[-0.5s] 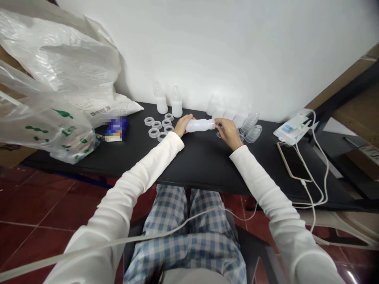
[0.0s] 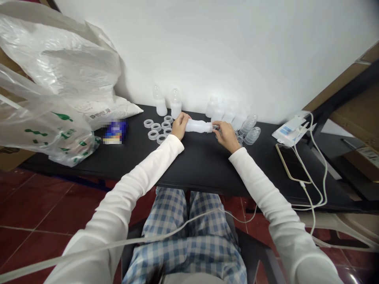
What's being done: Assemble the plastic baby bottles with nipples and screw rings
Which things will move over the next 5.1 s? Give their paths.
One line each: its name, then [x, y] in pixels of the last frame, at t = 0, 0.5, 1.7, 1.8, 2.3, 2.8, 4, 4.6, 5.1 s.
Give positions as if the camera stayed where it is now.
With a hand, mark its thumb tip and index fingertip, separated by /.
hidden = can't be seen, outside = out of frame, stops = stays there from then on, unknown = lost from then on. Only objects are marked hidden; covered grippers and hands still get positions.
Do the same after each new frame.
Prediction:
frosted baby bottle body: [195, 126] [194, 127] [194, 128] [194, 128] [195, 130] [194, 129] [195, 130] [203, 129] [207, 135]
screw ring with fitted nipple: [210, 127] [209, 129] [209, 130] [208, 131] [209, 132] [208, 132] [209, 133] [218, 129] [221, 134]
left hand: [188, 112]/[190, 121] [187, 115]/[189, 122] [190, 114]/[191, 123] [189, 113]/[190, 124] [188, 118]/[192, 125] [187, 118]/[191, 123] [189, 115]/[192, 125] [206, 135]/[206, 125] [210, 140]/[209, 129]
right hand: [213, 130]/[210, 125] [207, 134]/[207, 127] [207, 136]/[207, 125] [206, 136]/[206, 126] [208, 135]/[204, 135] [205, 138]/[205, 129] [206, 136]/[209, 132] [216, 128]/[217, 124] [223, 126]/[220, 130]

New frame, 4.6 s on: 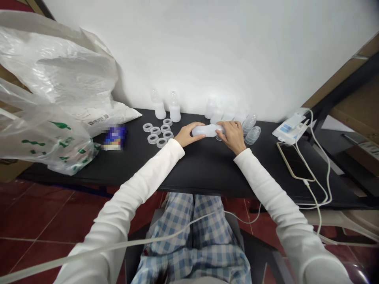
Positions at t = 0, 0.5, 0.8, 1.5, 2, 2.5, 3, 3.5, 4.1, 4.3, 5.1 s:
frosted baby bottle body: [203, 131] [207, 136] [208, 136] [198, 122] [185, 118] [185, 114] [185, 111] stops
screw ring with fitted nipple: [217, 130] [221, 135] [222, 136] [206, 115] [186, 108] [185, 105] stops
translucent screw ring: [168, 122] [168, 122] [168, 122] [168, 122] [168, 122] [168, 122] [168, 122] [168, 122] [169, 124] [197, 127] [202, 126]
left hand: [206, 136]/[205, 126] [210, 141]/[209, 130] [211, 142]/[209, 130] [197, 128]/[192, 123] [185, 123]/[183, 122] [187, 129]/[186, 125] [191, 127]/[188, 123] [189, 124]/[185, 120] [182, 127]/[180, 123] [201, 135]/[201, 129] [198, 121]/[197, 125]
right hand: [216, 129]/[216, 125] [222, 126]/[219, 131] [223, 126]/[219, 130] [226, 124]/[222, 120] [216, 130]/[213, 131] [212, 137]/[210, 137] [211, 137]/[210, 138] [214, 136]/[212, 136] [216, 137]/[217, 136] [217, 137]/[217, 135] [211, 132]/[207, 129]

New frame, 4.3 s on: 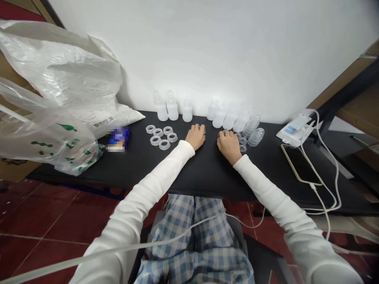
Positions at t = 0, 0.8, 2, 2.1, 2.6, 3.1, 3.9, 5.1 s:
translucent screw ring: [200, 129] [204, 128] [213, 133] stops
left hand: [203, 136]/[203, 131] [200, 123]/[199, 126] [216, 132]/[213, 131] [215, 132]/[212, 132] [214, 135]/[210, 135] [211, 137]/[208, 132] [213, 137]/[209, 132] [215, 134]/[208, 134]
right hand: [219, 139]/[219, 137] [214, 134]/[209, 131] [213, 131]/[215, 135] [212, 132]/[215, 135] [210, 133]/[214, 136] [210, 134]/[213, 133] [211, 134]/[215, 133] [212, 132]/[216, 136]

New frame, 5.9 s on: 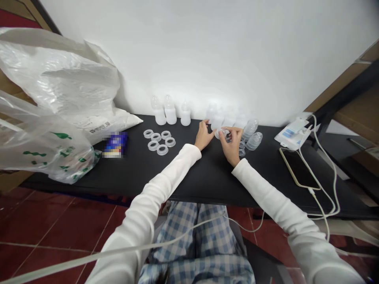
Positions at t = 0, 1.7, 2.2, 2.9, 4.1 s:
frosted baby bottle body: [217, 121] [196, 134] [197, 135] stops
translucent screw ring: [222, 134] [210, 136] [211, 135] [210, 134] [213, 137]
clear silicone nipple: [226, 136] [215, 136] [216, 136] [215, 134] [218, 139]
left hand: [215, 130]/[210, 121] [194, 126]/[192, 131] [195, 126]/[192, 133] [194, 126]/[193, 132] [201, 130]/[198, 129]
right hand: [220, 132]/[222, 129] [212, 139]/[213, 136] [214, 138]/[213, 136] [209, 141]/[212, 130] [214, 138]/[212, 136]

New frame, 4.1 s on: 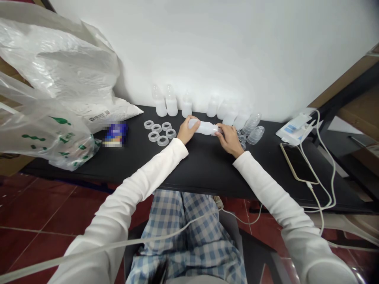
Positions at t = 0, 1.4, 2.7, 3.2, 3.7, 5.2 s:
frosted baby bottle body: [201, 127] [204, 126] [202, 130] [206, 132] [209, 128] [173, 111]
translucent screw ring: [214, 130] [218, 129] [217, 130] [219, 134] [221, 130] [172, 101]
clear silicone nipple: [219, 132] [224, 130] [222, 130] [224, 130] [227, 131] [172, 95]
clear dome bottle cap: [258, 133] [258, 132] [224, 130] [224, 134] [227, 131] [172, 95]
translucent screw ring: [166, 126] [166, 126] [166, 126] [166, 126] [166, 126] [196, 127]
left hand: [202, 122]/[199, 122] [206, 126]/[202, 118] [200, 120]/[196, 127] [204, 123]/[198, 129] [210, 135]/[207, 124] [200, 133]/[203, 130]
right hand: [216, 130]/[214, 129] [241, 119]/[237, 119] [223, 127]/[223, 125] [226, 125]/[222, 129] [233, 123]/[229, 126] [230, 139]/[226, 136]

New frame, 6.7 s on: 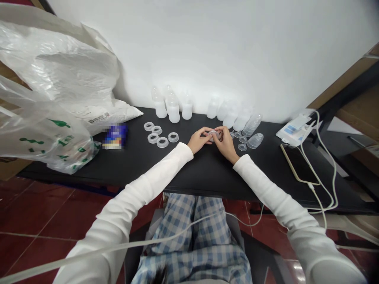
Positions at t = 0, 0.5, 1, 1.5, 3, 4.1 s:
right hand: [212, 133]/[215, 130] [213, 131]/[214, 133] [210, 134]/[212, 138] [211, 135]/[214, 136] [209, 137]/[212, 132] [211, 133]/[213, 136]

